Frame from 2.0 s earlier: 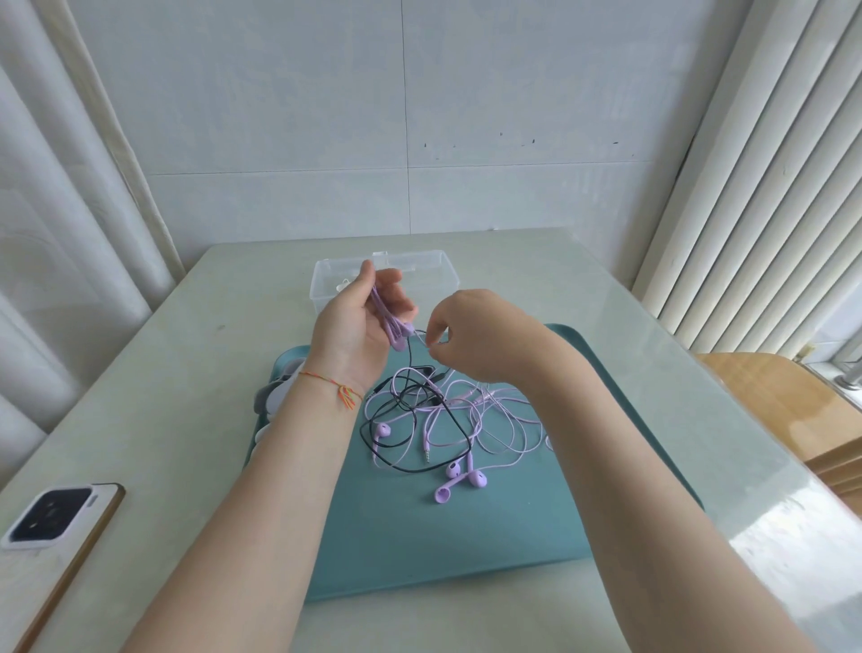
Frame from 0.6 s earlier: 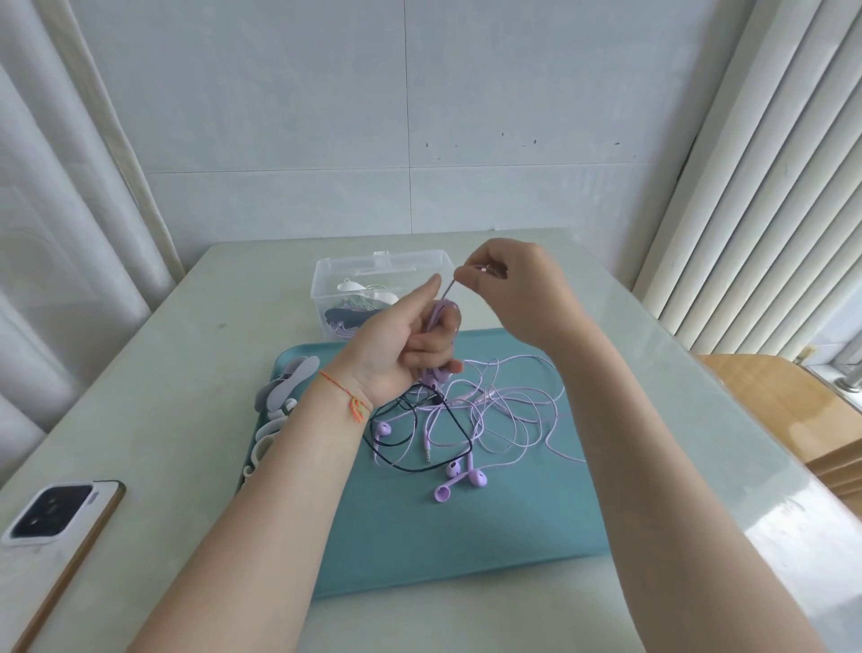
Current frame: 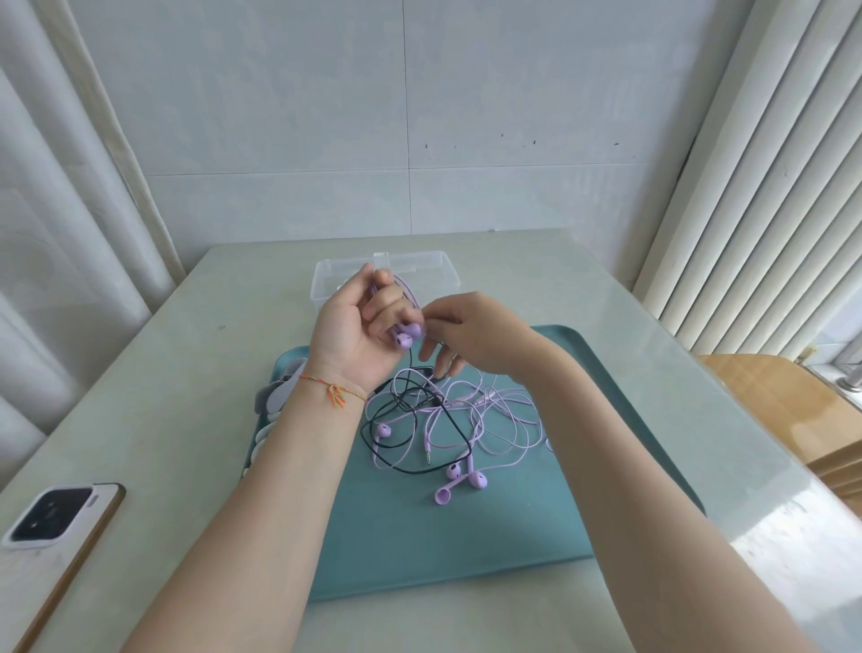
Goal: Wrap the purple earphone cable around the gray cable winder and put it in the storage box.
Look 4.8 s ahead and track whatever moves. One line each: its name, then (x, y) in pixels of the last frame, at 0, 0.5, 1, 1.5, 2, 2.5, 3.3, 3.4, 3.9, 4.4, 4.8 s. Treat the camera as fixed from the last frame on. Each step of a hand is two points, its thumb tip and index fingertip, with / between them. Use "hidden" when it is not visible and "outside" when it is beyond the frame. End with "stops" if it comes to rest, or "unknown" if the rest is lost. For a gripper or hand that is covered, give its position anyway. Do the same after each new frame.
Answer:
purple earphones: (403, 312) (422, 322) (425, 342) (447, 343) (442, 337) (410, 344) (370, 334) (370, 331) (415, 325) (403, 334) (396, 343)
gray cable winder: (282, 390) (282, 390) (282, 390) (282, 390) (282, 390) (282, 390) (282, 390) (282, 390) (282, 390) (316, 381) (326, 341)
white cable winder: hidden hidden hidden hidden hidden hidden hidden (317, 395) (333, 356) (363, 381) (363, 381)
left hand: (378, 265)/(383, 279) (409, 272)/(400, 305) (407, 297)/(417, 331) (433, 297)/(437, 335) (432, 304)/(447, 331) (376, 322)/(401, 339) (338, 379)/(331, 375) (347, 354)/(339, 359) (347, 319)/(356, 310) (307, 368)/(317, 350) (351, 351)/(353, 339)
right hand: (433, 323)/(422, 345) (423, 292)/(406, 307) (431, 324)/(423, 342) (469, 311)/(453, 327) (479, 310)/(464, 322) (438, 316)/(421, 332) (394, 311)/(378, 324) (395, 307)/(377, 321) (429, 294)/(412, 305) (417, 303)/(399, 317) (410, 313)/(395, 326)

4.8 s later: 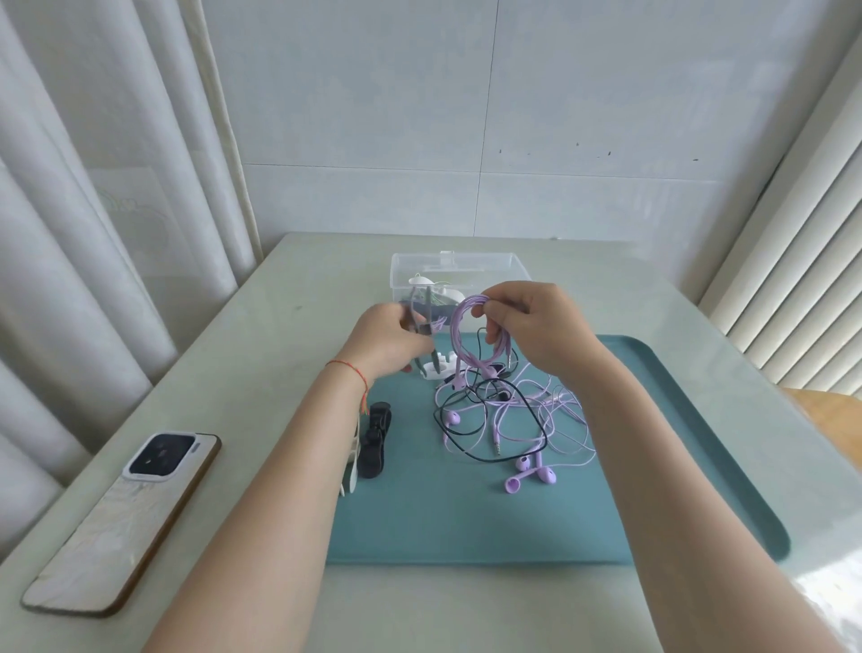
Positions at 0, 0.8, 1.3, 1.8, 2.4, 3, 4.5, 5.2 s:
purple earphones: (478, 334) (483, 334) (489, 333) (485, 332) (462, 323) (444, 322) (421, 315) (487, 291)
gray cable winder: (423, 323) (434, 319) (463, 311) (466, 305) (453, 289) (445, 306) (406, 289) (493, 257)
left hand: (428, 338)/(431, 327) (446, 300)/(455, 308) (459, 275)/(477, 306) (486, 301)/(480, 306) (442, 289)/(475, 278) (434, 251)/(464, 289) (351, 259)/(410, 272) (453, 272)/(459, 284)
right hand: (494, 306)/(479, 317) (498, 306)/(479, 316) (500, 299)/(484, 312) (499, 295)/(480, 304) (475, 293)/(476, 290) (469, 323)/(460, 307) (437, 318)/(432, 310) (507, 274)/(511, 277)

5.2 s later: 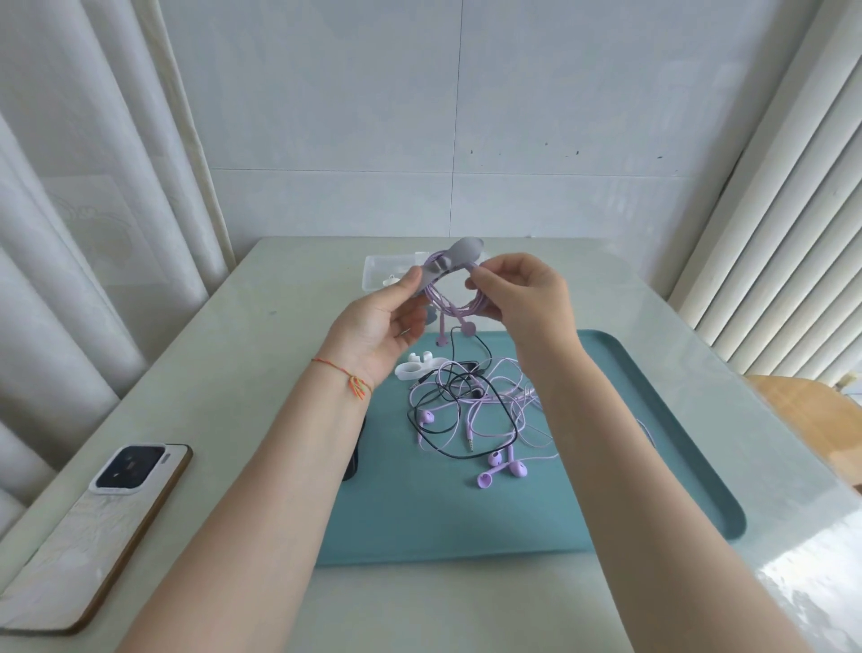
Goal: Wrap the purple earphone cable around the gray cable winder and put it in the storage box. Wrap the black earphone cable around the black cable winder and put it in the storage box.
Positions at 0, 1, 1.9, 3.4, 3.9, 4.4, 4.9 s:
purple earphones: (453, 291) (484, 276) (440, 285) (487, 332) stops
gray cable winder: (454, 257) (475, 244) (431, 279) hidden (441, 310) stops
white cable winder: (419, 366) (419, 366) (419, 366) hidden (379, 377) hidden hidden
black earphones: (461, 404) (461, 404) (461, 404) (500, 357) (588, 330) (536, 313) (564, 319)
left hand: (421, 273)/(427, 285) (456, 232)/(459, 241) (395, 263)/(413, 262) (493, 297)/(498, 301) (377, 264)/(383, 273) (543, 298)/(540, 307) (521, 333)/(517, 343)
right hand: (474, 274)/(477, 276) (494, 252)/(496, 252) (453, 273)/(476, 288) (516, 282)/(504, 299) (591, 297)/(584, 304) (548, 200)/(542, 227) (631, 240)/(620, 242)

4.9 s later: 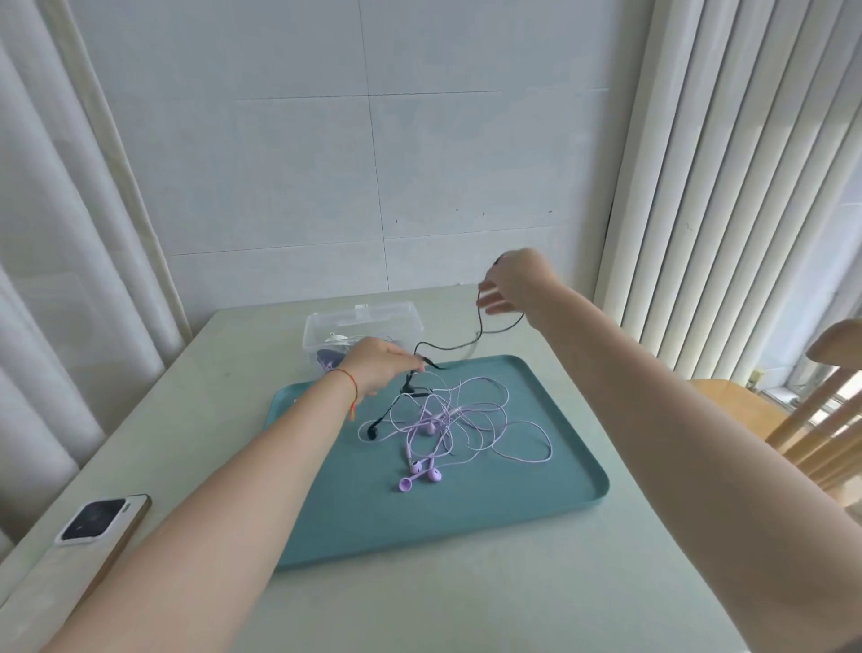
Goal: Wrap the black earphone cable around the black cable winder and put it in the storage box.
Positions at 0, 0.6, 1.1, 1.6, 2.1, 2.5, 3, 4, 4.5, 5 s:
black earphones: (451, 345) (443, 359) (430, 380) (433, 340) (432, 341) (411, 333) (433, 367) (420, 349) (424, 363) (414, 351)
left hand: (425, 360)/(424, 369) (419, 341)/(418, 357) (406, 330)/(396, 351) (389, 388)/(370, 390) (402, 353)/(409, 354) (352, 368)/(368, 359) (416, 360)/(437, 348) (407, 346)/(417, 351) (427, 308)/(441, 320) (400, 336)/(414, 356)
right hand: (494, 280)/(485, 283) (443, 298)/(433, 304) (441, 307)/(429, 295) (463, 246)/(453, 259) (456, 249)/(440, 260) (517, 261)/(496, 263) (460, 260)/(450, 266) (487, 261)/(466, 257) (436, 285)/(421, 294) (465, 293)/(469, 291)

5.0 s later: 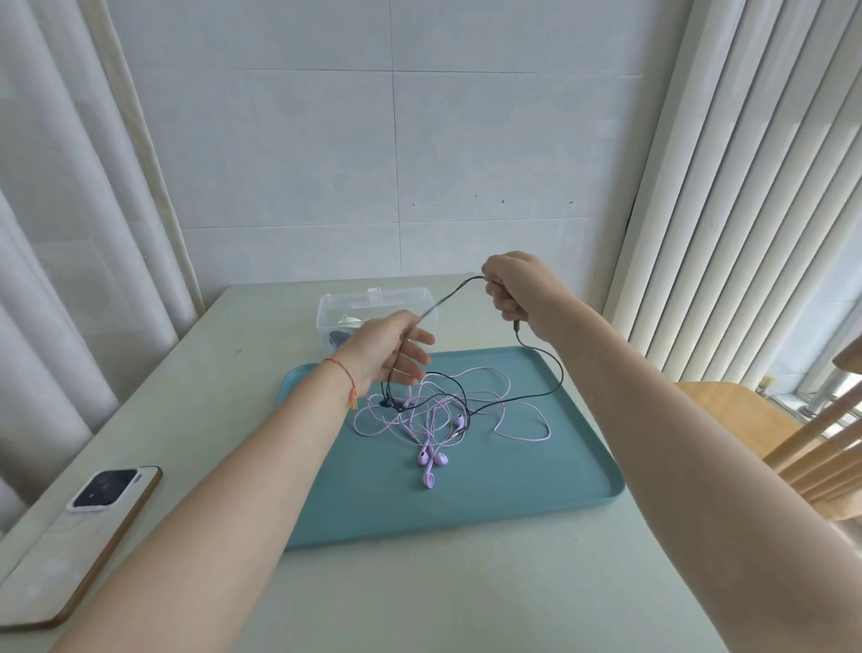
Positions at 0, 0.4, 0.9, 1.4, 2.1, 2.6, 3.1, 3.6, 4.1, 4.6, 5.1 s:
black earphones: (434, 337) (428, 356) (418, 338) (433, 355) (429, 362) (409, 345) (398, 341) (401, 352) (390, 344) (416, 360) (408, 337)
left hand: (420, 321)/(432, 342) (434, 281)/(444, 316) (419, 314)/(418, 320) (429, 311)/(432, 325) (429, 312)/(451, 315) (388, 298)/(411, 291) (368, 292)/(393, 282) (400, 309)/(423, 318) (371, 300)/(386, 293) (427, 317)/(438, 352) (402, 291)/(426, 283)
right hand: (489, 280)/(494, 278) (435, 295)/(434, 300) (512, 281)/(492, 277) (449, 310)/(433, 313) (442, 306)/(437, 310) (418, 343)/(416, 364) (401, 353)/(422, 374) (418, 338)/(424, 347) (402, 381)/(408, 384) (438, 322)/(440, 328) (431, 333)/(424, 353)

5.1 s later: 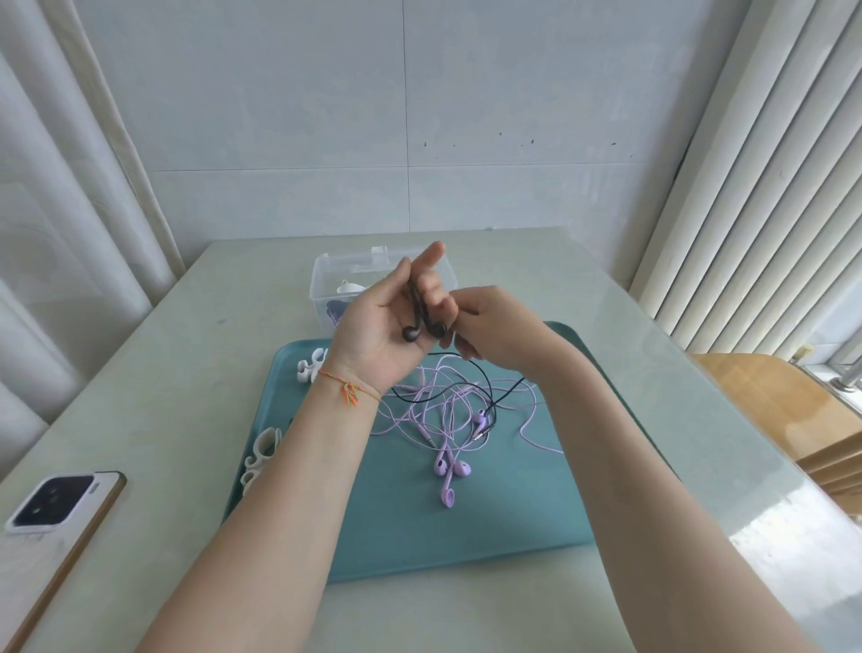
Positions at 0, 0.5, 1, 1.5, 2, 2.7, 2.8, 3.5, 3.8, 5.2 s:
black earphones: (424, 320) (422, 316) (418, 327) (437, 345) (427, 322) (419, 325) (423, 336) (425, 315) (412, 309) (433, 340)
left hand: (416, 260)/(450, 251) (399, 254)/(430, 240) (420, 271)/(445, 266) (446, 284)/(467, 338) (412, 258)/(447, 257) (418, 270)/(446, 277) (433, 284)/(454, 303) (407, 259)/(430, 271) (389, 254)/(426, 248) (446, 300)/(461, 326)
right hand: (452, 313)/(444, 339) (439, 347)/(432, 365) (443, 320)/(438, 340) (447, 289)/(463, 304) (453, 314)/(453, 338) (439, 342)/(437, 357) (440, 324)/(443, 341) (452, 313)/(448, 336) (442, 353)/(434, 366) (447, 295)/(467, 302)

